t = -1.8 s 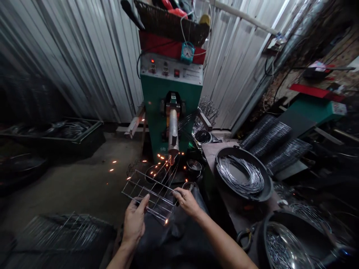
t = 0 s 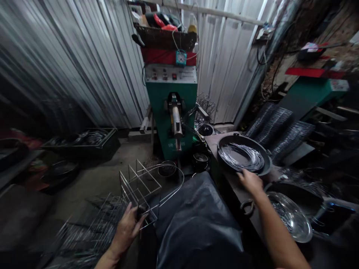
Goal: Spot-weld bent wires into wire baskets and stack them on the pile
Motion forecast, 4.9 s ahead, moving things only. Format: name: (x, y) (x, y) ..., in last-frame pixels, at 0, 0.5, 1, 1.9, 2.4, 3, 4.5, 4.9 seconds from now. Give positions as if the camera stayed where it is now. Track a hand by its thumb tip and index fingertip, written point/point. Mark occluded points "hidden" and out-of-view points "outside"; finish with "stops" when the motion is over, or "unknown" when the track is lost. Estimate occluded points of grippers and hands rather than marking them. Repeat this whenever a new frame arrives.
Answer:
wire basket with curved handles: (142, 191) (140, 183) (159, 186) (169, 189) (168, 189) (166, 190) (169, 188) (171, 182)
left hand: (146, 216)/(143, 210) (136, 180)/(126, 182) (152, 189)/(143, 191) (162, 193)/(154, 193) (162, 192)/(155, 194) (159, 193)/(154, 194) (180, 168)/(179, 167) (180, 162)/(178, 161)

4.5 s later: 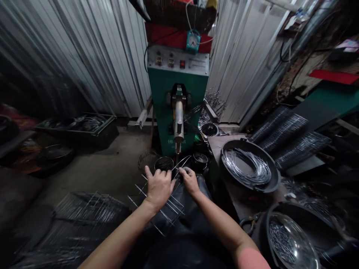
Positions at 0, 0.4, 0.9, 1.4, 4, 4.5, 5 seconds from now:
wire basket with curved handles: (162, 203) (164, 195) (165, 183) (167, 188) hidden outside outside
rectangular wire basket: hidden hidden hidden hidden outside outside (49, 258)
left hand: (177, 179)/(176, 178) (178, 170)/(175, 169) (178, 162)/(174, 160) (165, 166)/(158, 154) unknown
right hand: (179, 168)/(180, 174) (182, 161)/(182, 167) (182, 154)/(182, 159) (188, 172)/(182, 177) unknown

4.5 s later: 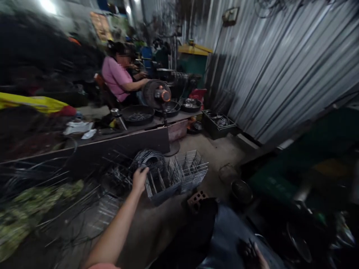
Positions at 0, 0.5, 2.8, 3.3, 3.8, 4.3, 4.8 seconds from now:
rectangular wire basket: (174, 176) (181, 174) hidden hidden (275, 246) (291, 224) (288, 222)
bent U-shaped wires: hidden hidden hidden outside hidden outside (337, 262)
left hand: (147, 167)/(148, 166) (189, 162)/(189, 164) unknown
right hand: (251, 243)/(248, 244) (250, 248)/(246, 249) outside outside unknown

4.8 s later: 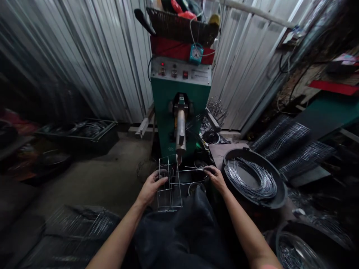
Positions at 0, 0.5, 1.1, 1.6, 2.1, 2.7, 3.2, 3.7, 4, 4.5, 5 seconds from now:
rectangular wire basket: (169, 184) (169, 180) (171, 178) (170, 179) (170, 178) (172, 178) (167, 171) (169, 176) (169, 173) stops
bent U-shaped wires: (197, 173) (196, 170) (196, 169) (196, 168) (196, 168) (195, 165) (197, 167) (194, 164) (191, 164) (190, 164) (189, 162)
left hand: (168, 178)/(167, 172) (169, 173)/(168, 168) (171, 170)/(170, 165) (170, 169)/(170, 164) (170, 169)/(170, 164) (171, 169)/(168, 164) (166, 167)/(162, 163) (168, 170)/(165, 165) (167, 169)/(165, 164) (168, 168)/(166, 163) (169, 166)/(167, 161)
right hand: (204, 170)/(203, 170) (204, 167)/(202, 166) (204, 165)/(203, 165) (204, 165)/(203, 165) (210, 166)/(205, 164) (197, 169)/(196, 168) (211, 177)/(209, 177) (199, 166)/(198, 166) (194, 167)/(192, 167) (194, 166)/(192, 166) (194, 163)/(192, 163)

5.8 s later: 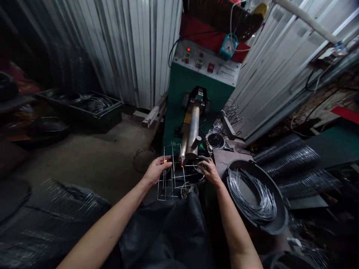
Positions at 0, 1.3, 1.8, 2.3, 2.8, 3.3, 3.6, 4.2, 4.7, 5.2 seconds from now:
rectangular wire basket: (171, 174) (157, 191) (145, 266) (151, 260) (159, 214) (166, 201) (168, 195) (173, 185) (174, 180) (174, 180)
bent U-shaped wires: (195, 170) (189, 183) (213, 168) (215, 177) (206, 190) (198, 187) (195, 185) (194, 180) (194, 174) (195, 174)
left hand: (173, 163)/(172, 158) (153, 184)/(153, 172) (135, 220)/(145, 217) (145, 213)/(158, 222) (133, 226)/(135, 220) (168, 198)/(161, 191) (168, 192)/(163, 187) (173, 178)/(169, 174) (174, 173)/(169, 169) (174, 171)/(170, 168)
right hand: (198, 166)/(197, 166) (195, 191)/(192, 184) (198, 268)/(195, 241) outside (191, 237)/(186, 242) (189, 204)/(185, 203) (194, 177)/(196, 169) (189, 170)/(191, 171) (190, 164)/(191, 168) (190, 163)/(192, 166)

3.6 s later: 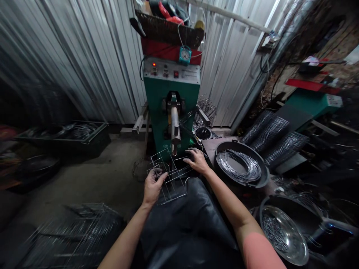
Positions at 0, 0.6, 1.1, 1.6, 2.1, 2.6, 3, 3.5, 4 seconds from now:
rectangular wire basket: (168, 176) (170, 171) (171, 167) (171, 167) (171, 168) (169, 166) (169, 163) stops
bent U-shaped wires: (187, 164) (186, 162) (185, 159) (186, 158) (185, 159) (185, 157) stops
left hand: (167, 173)/(162, 172) (168, 164)/(165, 163) (169, 161)/(165, 160) (168, 159)/(165, 159) (168, 159)/(165, 159) (168, 159)/(164, 158) (167, 156)/(163, 156) stops
right hand: (184, 159)/(185, 153) (181, 156)/(183, 158) (181, 153)/(183, 155) (181, 152)/(183, 154) (184, 156)/(186, 153) (184, 157)/(187, 158) (182, 154)/(185, 156) (182, 152)/(185, 154) (182, 152)/(185, 154)

